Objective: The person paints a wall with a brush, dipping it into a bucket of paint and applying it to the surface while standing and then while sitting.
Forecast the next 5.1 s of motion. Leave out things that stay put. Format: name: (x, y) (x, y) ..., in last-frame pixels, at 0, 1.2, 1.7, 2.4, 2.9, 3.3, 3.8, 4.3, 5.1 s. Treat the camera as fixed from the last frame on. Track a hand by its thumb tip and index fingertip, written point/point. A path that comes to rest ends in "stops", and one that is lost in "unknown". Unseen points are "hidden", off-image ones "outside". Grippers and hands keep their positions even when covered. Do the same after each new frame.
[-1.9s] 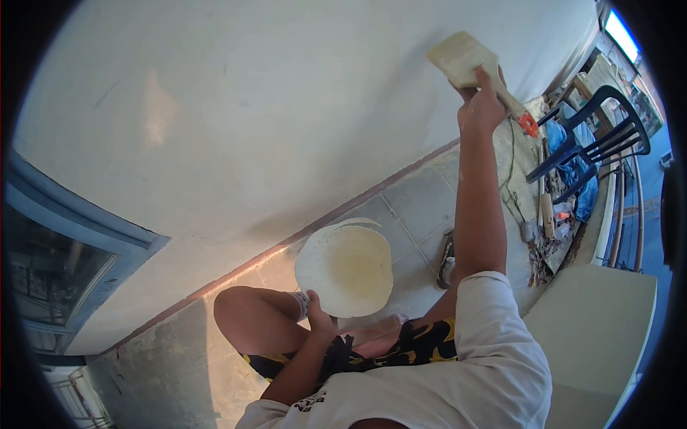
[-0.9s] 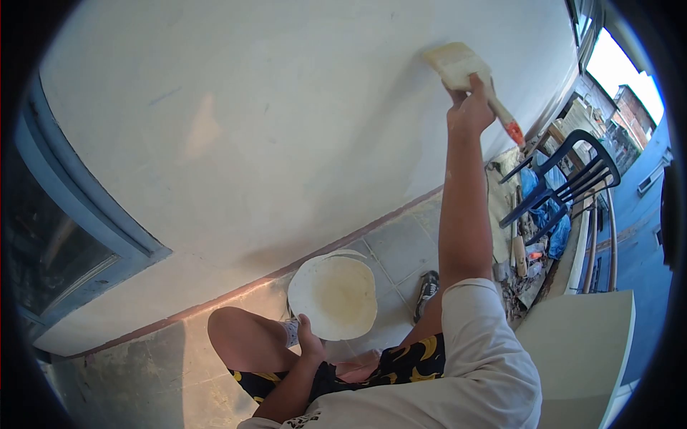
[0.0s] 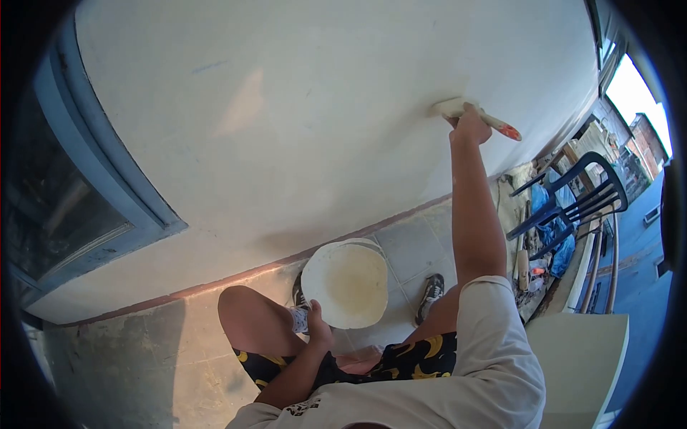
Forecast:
wide paintbrush with orange handle tip: (471, 112) (520, 36) (521, 46) (528, 50) (526, 38) (479, 123) (463, 80) (487, 174) (395, 258)
white paint bucket: (345, 284) (346, 284) (343, 283) (344, 282) (345, 282) (348, 282) (346, 282) (351, 282) (379, 275)
right hand: (467, 106)/(478, 109) (516, 27)/(518, 39) (517, 39)/(519, 46) (530, 43)/(539, 43) (522, 30)/(532, 31) (477, 109)/(490, 108) (456, 72)/(472, 72) (498, 175)/(504, 154) (390, 266)/(389, 244)

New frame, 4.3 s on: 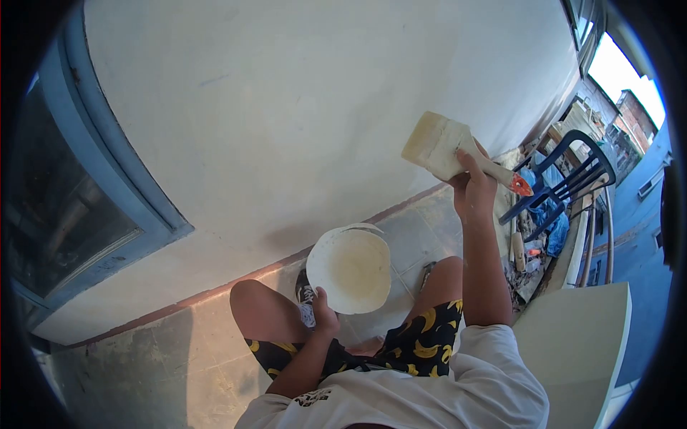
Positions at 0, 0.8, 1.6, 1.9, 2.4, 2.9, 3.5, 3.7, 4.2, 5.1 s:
wide paintbrush with orange handle tip: (458, 153) (386, 238) (411, 251) (427, 238) (410, 230) (419, 234) (423, 267) (425, 264) (426, 244) (435, 195)
white paint bucket: (349, 269) (373, 256) (369, 254) (380, 248) (393, 243) (391, 245) (380, 257) (379, 256) (373, 254) (371, 255)
left hand: (316, 286)/(327, 277) (341, 283)/(340, 264) (337, 260)/(346, 255) (347, 251)/(355, 247) (362, 251)/(367, 242) (359, 253)/(363, 247) (350, 261)/(360, 260) (350, 259)/(360, 257) (345, 256)/(353, 254) (352, 249)/(354, 256)
right hand: (466, 151)/(472, 135) (382, 246)/(379, 227) (403, 256)/(405, 235) (427, 236)/(427, 223) (406, 235)/(406, 219) (412, 241)/(412, 222) (416, 270)/(422, 251) (418, 267)/(427, 249) (430, 243)/(429, 231) (434, 190)/(441, 190)

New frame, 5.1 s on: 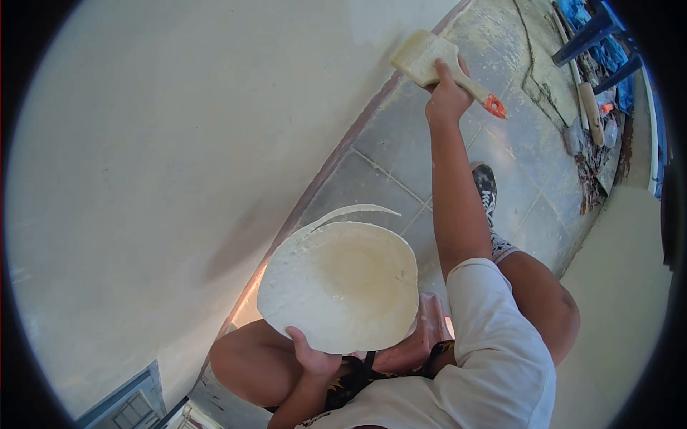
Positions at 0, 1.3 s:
wide paintbrush with orange handle tip: (441, 68) outside
right hand: (434, 58)/(450, 49) outside

